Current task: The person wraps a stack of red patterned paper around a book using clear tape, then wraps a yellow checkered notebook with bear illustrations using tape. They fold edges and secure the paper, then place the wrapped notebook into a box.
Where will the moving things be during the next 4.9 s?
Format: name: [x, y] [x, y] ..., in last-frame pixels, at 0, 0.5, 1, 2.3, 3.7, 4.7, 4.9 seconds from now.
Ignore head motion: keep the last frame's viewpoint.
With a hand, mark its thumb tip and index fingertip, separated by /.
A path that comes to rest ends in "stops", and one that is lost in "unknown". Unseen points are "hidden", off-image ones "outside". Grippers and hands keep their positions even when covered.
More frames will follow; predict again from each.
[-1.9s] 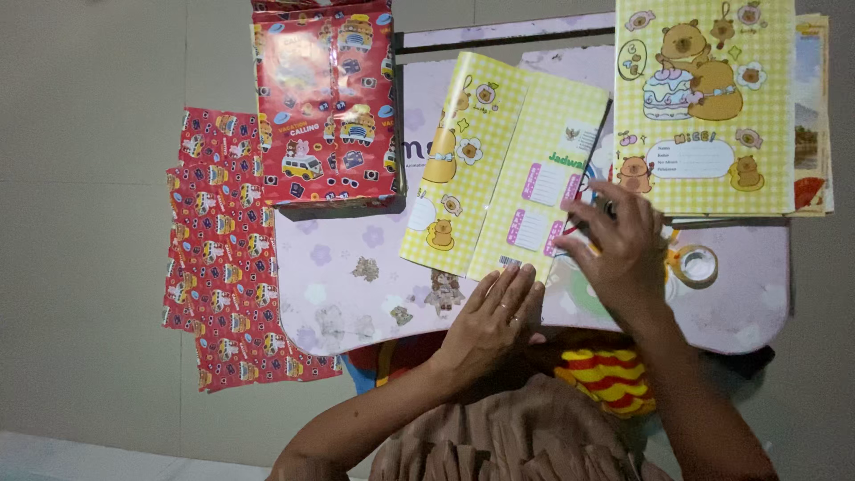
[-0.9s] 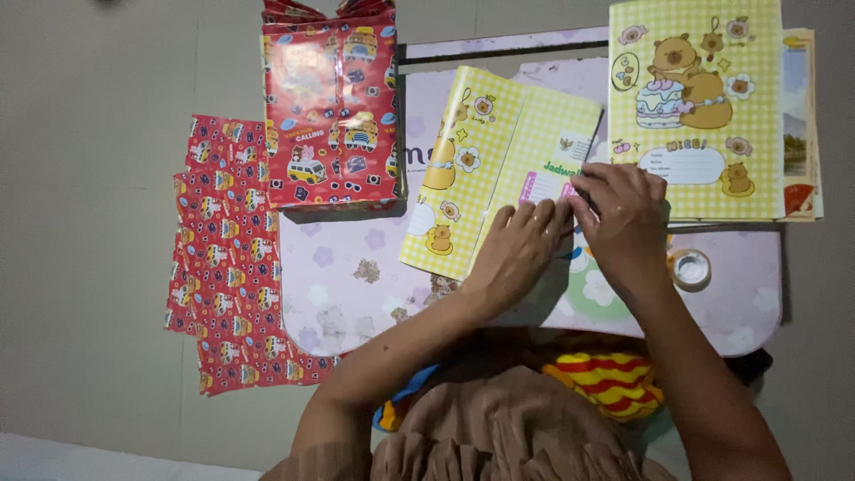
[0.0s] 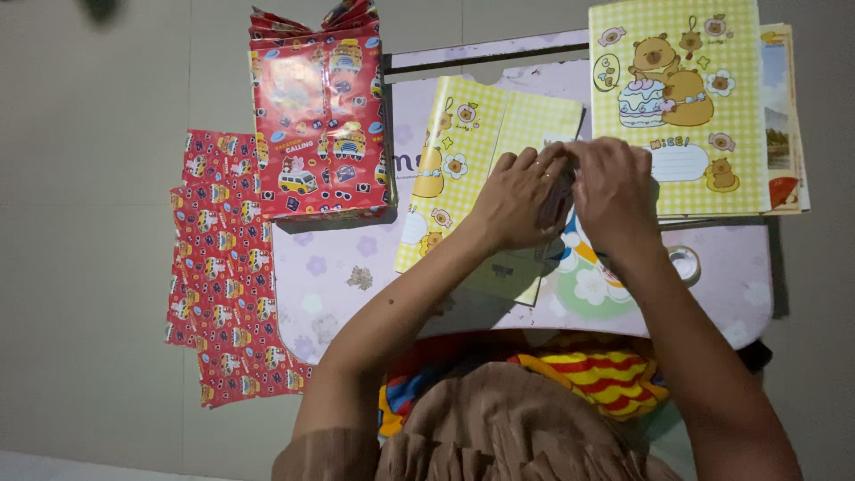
folded yellow checkered notebook cover: [490, 190] [490, 192] [482, 190] [505, 234] [504, 240] [507, 269] [503, 267]
left hand: [557, 223]/[561, 157] [550, 234]/[557, 153] [551, 242]/[562, 153] [518, 266]/[485, 177] [519, 275]/[443, 180] [494, 248]/[467, 177] [514, 244]/[473, 166]
right hand: [575, 183]/[571, 148] [580, 156]/[577, 135] [568, 150]/[567, 121] [508, 202]/[500, 165] [543, 196]/[558, 149] [547, 233]/[573, 200] [532, 232]/[557, 187]

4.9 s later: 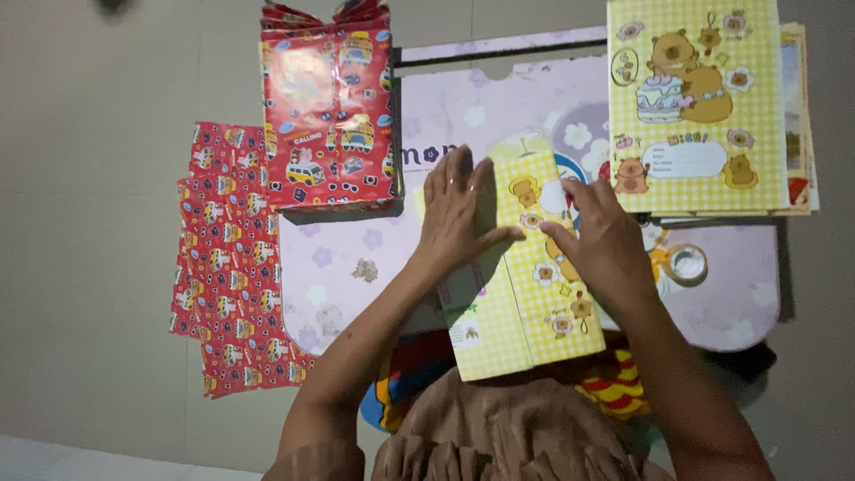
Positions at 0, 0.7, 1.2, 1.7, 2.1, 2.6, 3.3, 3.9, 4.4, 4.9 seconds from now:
folded yellow checkered notebook cover: [510, 262] [499, 269] [499, 284] [504, 298] [502, 299] [497, 305] stops
left hand: [521, 239]/[483, 160] [517, 217]/[516, 163] [449, 215]/[447, 183] [445, 221]/[448, 213] [438, 218]/[446, 210] [460, 225]/[467, 210] [468, 222]/[467, 212] [490, 223]/[486, 214] [497, 222]/[494, 211] [495, 220]/[497, 199]
right hand: [540, 227]/[567, 182] [548, 205]/[557, 174] [545, 214]/[553, 192] [521, 226]/[539, 208] [486, 226]/[488, 205] [501, 229]/[501, 209] [535, 232]/[537, 217] [533, 235]/[527, 205] [524, 229]/[523, 214] [523, 224]/[521, 211]

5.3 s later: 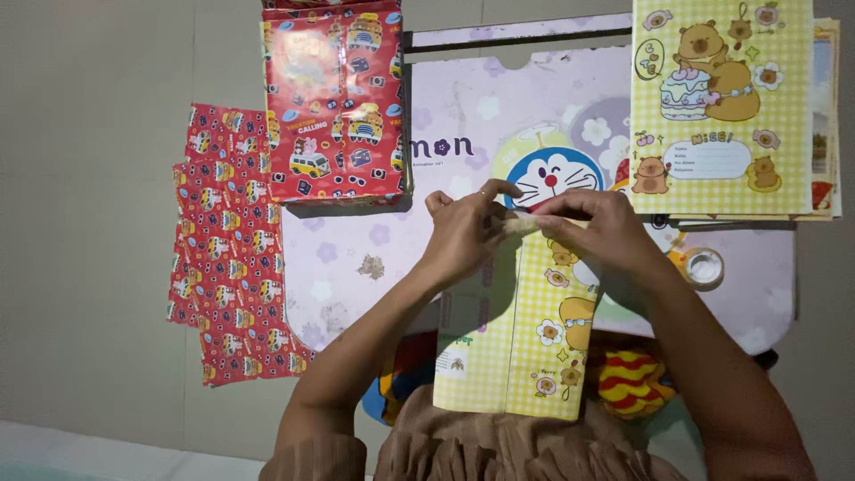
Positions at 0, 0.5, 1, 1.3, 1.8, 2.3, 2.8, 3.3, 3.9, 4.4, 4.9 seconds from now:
left hand: [511, 233]/[516, 199] [510, 227]/[509, 223] [514, 236]/[512, 226] [542, 221]/[540, 213] [557, 218]/[552, 207] [556, 222]/[562, 200] [554, 225]/[565, 202] [456, 231]/[442, 200] [465, 236]/[463, 217] [458, 238]/[455, 213] [453, 223]/[458, 208]
right hand: [540, 227]/[535, 223] [558, 232]/[551, 202] [581, 225]/[570, 208] [582, 224]/[582, 211] [586, 224]/[593, 208] [578, 226]/[585, 203] [575, 228]/[578, 217] [583, 226]/[589, 219] [530, 234]/[533, 201] [493, 247]/[497, 236] [580, 225]/[588, 198]

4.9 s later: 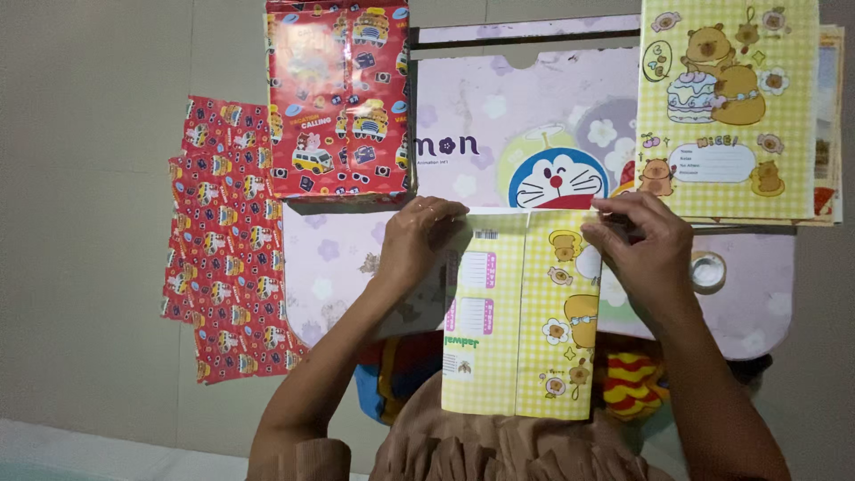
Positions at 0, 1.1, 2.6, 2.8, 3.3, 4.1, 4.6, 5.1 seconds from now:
left hand: [456, 223]/[462, 209] [451, 225]/[454, 215] [453, 236]/[461, 224] [454, 239]/[460, 230] [452, 238]/[456, 234] [441, 234]/[451, 225] [448, 245]/[455, 237] [439, 258]/[454, 239]
right hand: [584, 228]/[593, 200] [584, 228]/[590, 212] [589, 243]/[590, 231] [587, 245]/[591, 235] [580, 248]/[583, 236] [593, 245]/[597, 232] [601, 255]/[591, 237] [586, 239]/[592, 226]

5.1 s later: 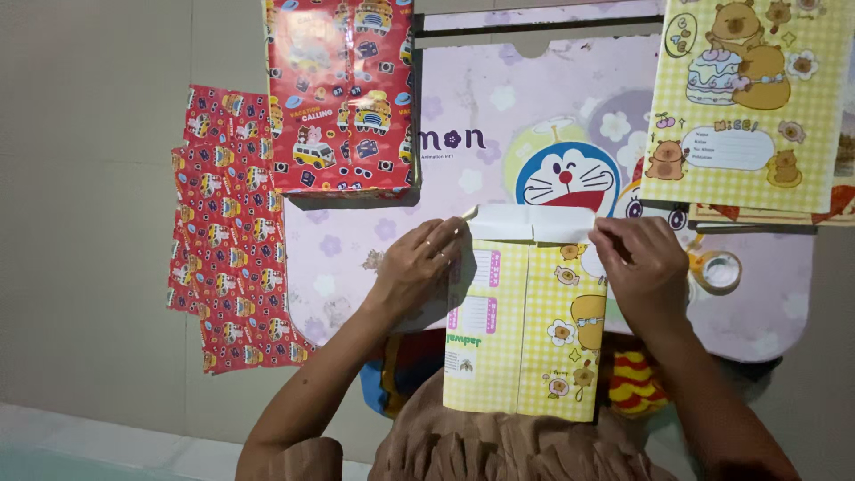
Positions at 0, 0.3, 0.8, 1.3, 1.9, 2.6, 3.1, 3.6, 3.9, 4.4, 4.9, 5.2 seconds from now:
left hand: [443, 256]/[459, 236] [454, 255]/[464, 232] [465, 225]/[457, 222] [456, 247]/[479, 220] [533, 295]/[505, 224] [549, 303]/[528, 223] [588, 295]/[570, 221] [606, 300]/[602, 227] [608, 301]/[597, 220] [606, 303]/[586, 229] [609, 305]/[594, 228] [604, 300]/[598, 230]
right hand: [595, 238]/[602, 225] [594, 238]/[604, 225] [591, 241]/[594, 221] [593, 238]/[596, 223] [559, 269]/[556, 223] [576, 270]/[589, 232] [606, 235]/[607, 218] [616, 248]/[616, 227] [613, 251]/[613, 229] [610, 256]/[608, 225] [608, 247]/[606, 208] [606, 250]/[606, 209]

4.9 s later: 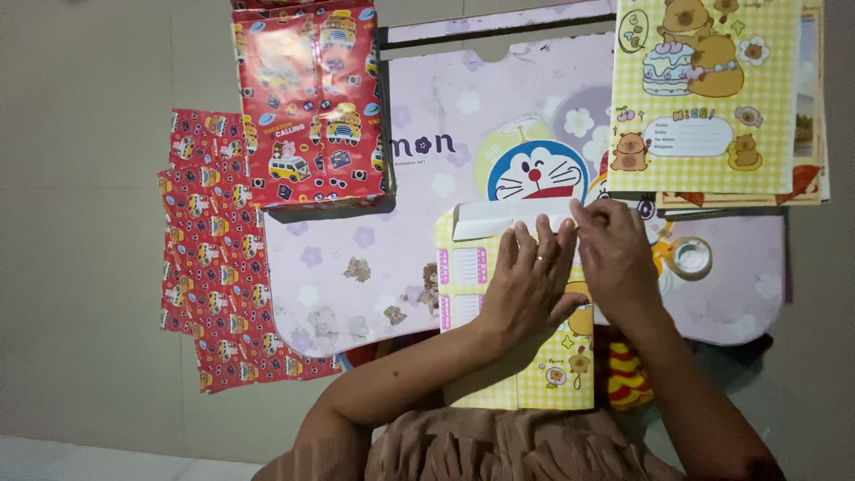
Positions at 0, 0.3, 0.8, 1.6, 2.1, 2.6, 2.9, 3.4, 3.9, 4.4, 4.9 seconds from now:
left hand: [585, 296]/[564, 222] [580, 292]/[568, 224] [583, 294]/[572, 222] [580, 301]/[569, 238] [478, 256]/[455, 223] [519, 272]/[499, 221] [525, 277]/[498, 219] [510, 283]/[471, 231] [495, 280]/[457, 228] [496, 276]/[455, 227] [498, 275]/[449, 221]
right hand: [579, 240]/[574, 202] [578, 242]/[574, 202] [583, 215]/[579, 201] [582, 226]/[574, 200] [558, 232]/[551, 214] [554, 242]/[530, 216] [555, 245]/[556, 218] [524, 251]/[500, 217] [521, 249]/[470, 213] [502, 255]/[451, 206] [506, 247]/[473, 195]

